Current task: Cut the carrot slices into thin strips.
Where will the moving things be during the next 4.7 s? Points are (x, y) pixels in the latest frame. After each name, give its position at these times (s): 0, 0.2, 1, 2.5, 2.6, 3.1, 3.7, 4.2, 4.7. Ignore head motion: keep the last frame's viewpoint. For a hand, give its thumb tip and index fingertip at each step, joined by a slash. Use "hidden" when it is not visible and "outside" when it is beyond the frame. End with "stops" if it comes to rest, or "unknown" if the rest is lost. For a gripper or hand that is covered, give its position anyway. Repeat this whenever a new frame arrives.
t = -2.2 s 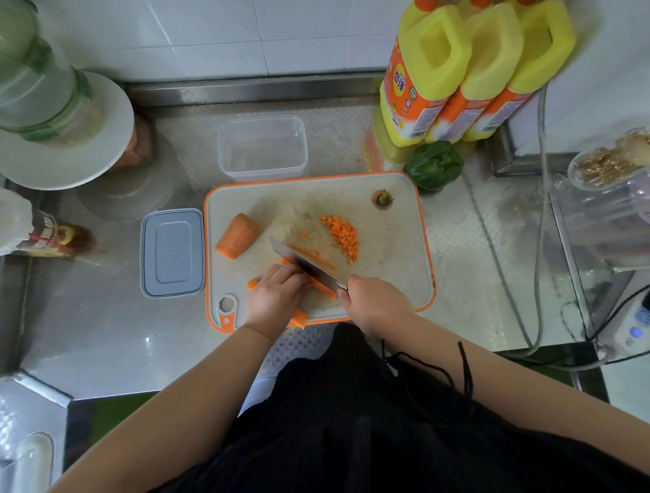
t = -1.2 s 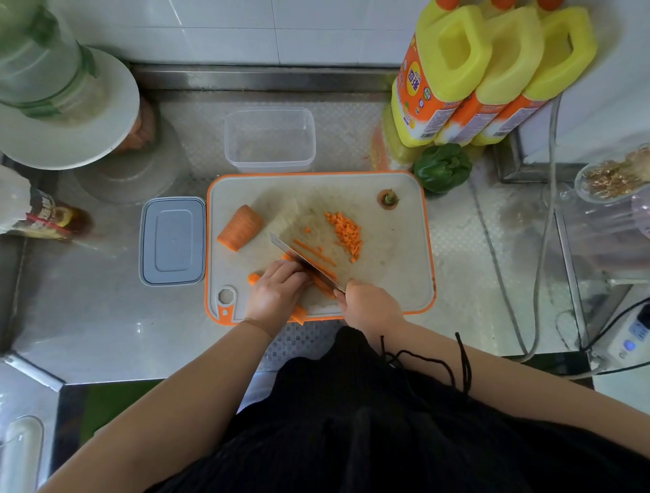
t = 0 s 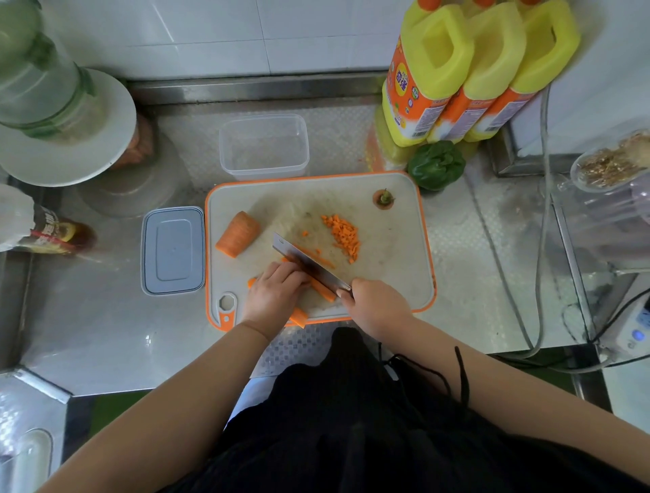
right hand: (340, 286)/(354, 300) (335, 285)/(348, 297) (336, 284)/(349, 295) (329, 286)/(342, 293) (336, 289)/(349, 299) (338, 282)/(353, 295) (334, 285)/(347, 295) stops

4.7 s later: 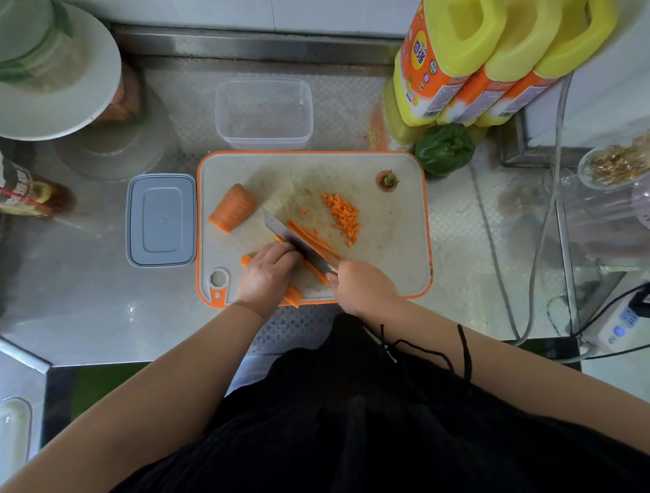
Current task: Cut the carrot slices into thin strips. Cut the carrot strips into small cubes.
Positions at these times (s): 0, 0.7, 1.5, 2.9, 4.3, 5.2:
steel kitchen knife: (305, 248) (318, 260) (312, 250) (322, 272) (360, 220) (349, 232)
bunch of carrot slices and strips: (305, 262) (307, 261) (307, 259) (322, 252) (312, 257) (312, 243)
left hand: (291, 257)/(297, 255) (289, 259)/(297, 254) (294, 263)/(295, 259) (317, 247)/(321, 257) (294, 273)/(307, 241) (315, 251)/(294, 236)
right hand: (330, 268)/(342, 280) (340, 281)/(353, 292) (336, 271)/(347, 279) (342, 312)/(352, 290) (374, 248)/(386, 262) (369, 257)/(380, 270)

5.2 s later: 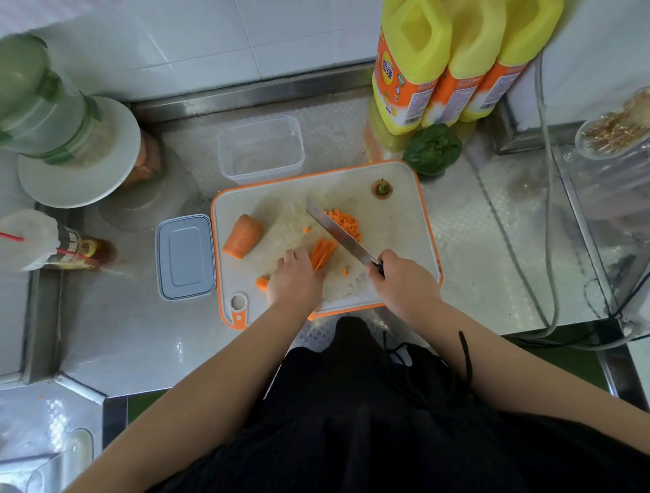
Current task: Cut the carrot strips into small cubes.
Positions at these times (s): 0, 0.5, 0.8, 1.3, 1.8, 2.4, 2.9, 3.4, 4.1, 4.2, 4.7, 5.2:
steel kitchen knife: (348, 241) (346, 249) (345, 250) (343, 244) (338, 251) (336, 241) (332, 252) (336, 241) (328, 255) (327, 254) (332, 244) (324, 258)
left hand: (322, 264)/(301, 253) (325, 263)/(313, 252) (323, 266)/(313, 259) (324, 262)/(314, 259) (321, 264)/(313, 260) (322, 260)/(318, 261) (319, 265)/(317, 263) (320, 263)/(317, 265) (317, 265)/(316, 267) stops
right hand: (371, 262)/(384, 273) (373, 268)/(386, 276) (373, 266)/(386, 274) (366, 262)/(379, 272) (366, 267)/(378, 275) (356, 257)/(372, 268) (367, 267)/(375, 274) (360, 259)/(375, 270) (362, 281)/(365, 286) (361, 280)/(362, 286) (355, 267)/(368, 279) (356, 277)/(361, 284)

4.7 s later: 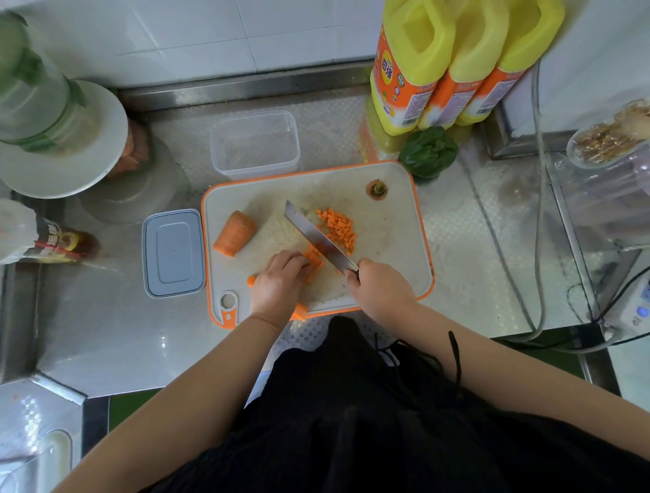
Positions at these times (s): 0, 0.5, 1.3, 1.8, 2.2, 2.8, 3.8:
steel kitchen knife: (326, 244) (318, 258) (317, 252) (312, 260) (315, 254) (310, 264) (309, 265)
left hand: (305, 265)/(305, 264) (309, 273)/(304, 266) (306, 273)/(303, 271) (304, 271)/(304, 273) (304, 269)/(300, 271) (303, 272)/(301, 274) (300, 275)/(300, 278)
right hand: (349, 269)/(361, 281) (349, 279)/(355, 286) (346, 273)/(358, 282) (347, 286)/(348, 286) (342, 274)/(354, 285) (345, 286)/(347, 289) (337, 284)/(344, 287)

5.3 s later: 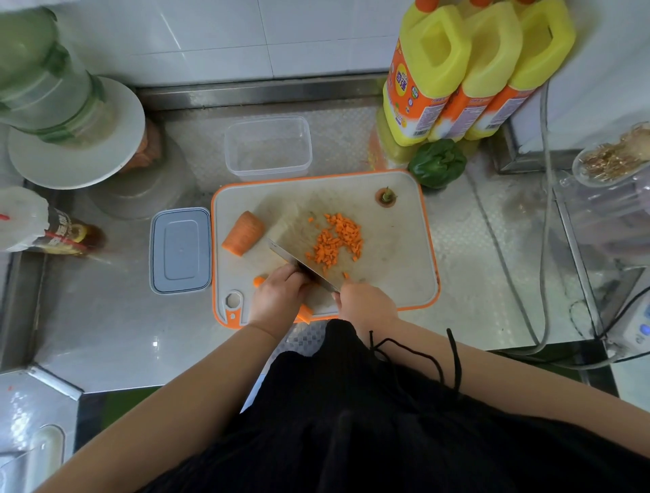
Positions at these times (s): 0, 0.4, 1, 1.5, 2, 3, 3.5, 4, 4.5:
steel kitchen knife: (310, 271) (322, 263) (309, 276) (320, 263) (309, 277) (302, 277) (302, 278) (300, 282) (301, 273)
bunch of carrot slices and strips: (306, 283) (308, 285) (305, 284) (304, 287) (302, 286) (299, 288) (296, 290) (294, 291) (292, 298)
left hand: (305, 281)/(307, 283) (308, 291)/(302, 283) (302, 293)/(302, 290) (304, 288)/(302, 291) (302, 289)/(297, 295) (298, 290)/(296, 293) stops
right hand: (335, 289)/(344, 294) (346, 283)/(358, 293) (344, 310)/(346, 306) (343, 280)/(356, 288) (336, 293)/(346, 300) (331, 294)/(343, 301) (328, 295)/(340, 304) (331, 304)/(341, 310) (324, 293)/(337, 304)

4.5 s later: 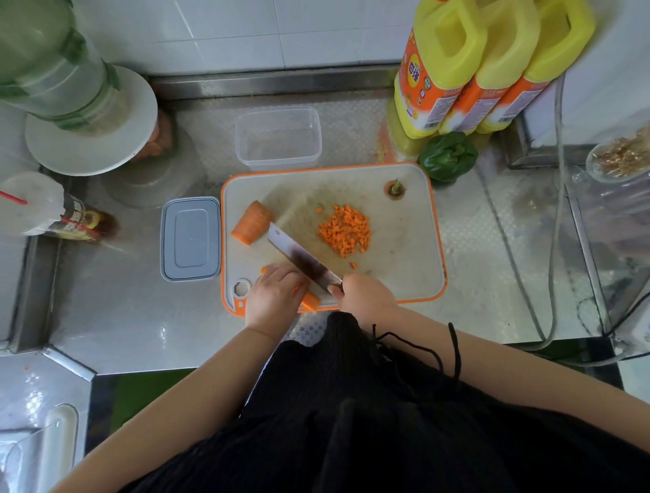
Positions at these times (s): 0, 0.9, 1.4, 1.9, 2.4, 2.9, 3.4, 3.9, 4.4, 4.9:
steel kitchen knife: (309, 263) (305, 274) (317, 266) (321, 269) (320, 281) (339, 249) (356, 232) (361, 253) (391, 247) (375, 230)
bunch of carrot slices and strips: (299, 288) (301, 286) (302, 285) (302, 285) (309, 262) hidden hidden hidden hidden hidden
long carrot slice: (290, 288) (290, 288) (292, 290) (289, 290) (282, 298) (283, 297) (308, 283) stops
left hand: (304, 281)/(302, 285) (301, 282)/(300, 285) (287, 290)/(294, 281) (284, 290)/(284, 278) (269, 305)/(274, 292) (275, 302)/(276, 291) (313, 290)/(305, 263) (377, 271)/(377, 237) (351, 228)/(343, 203) (312, 245)/(326, 229)
right hand: (331, 284)/(344, 294) (334, 297)/(347, 308) (342, 283)/(356, 293) (349, 285)/(362, 293) (348, 290)/(367, 297) (363, 267)/(380, 281) (380, 250)/(396, 258) (383, 281)/(395, 270) (419, 282)/(428, 273) (398, 255)/(409, 253)

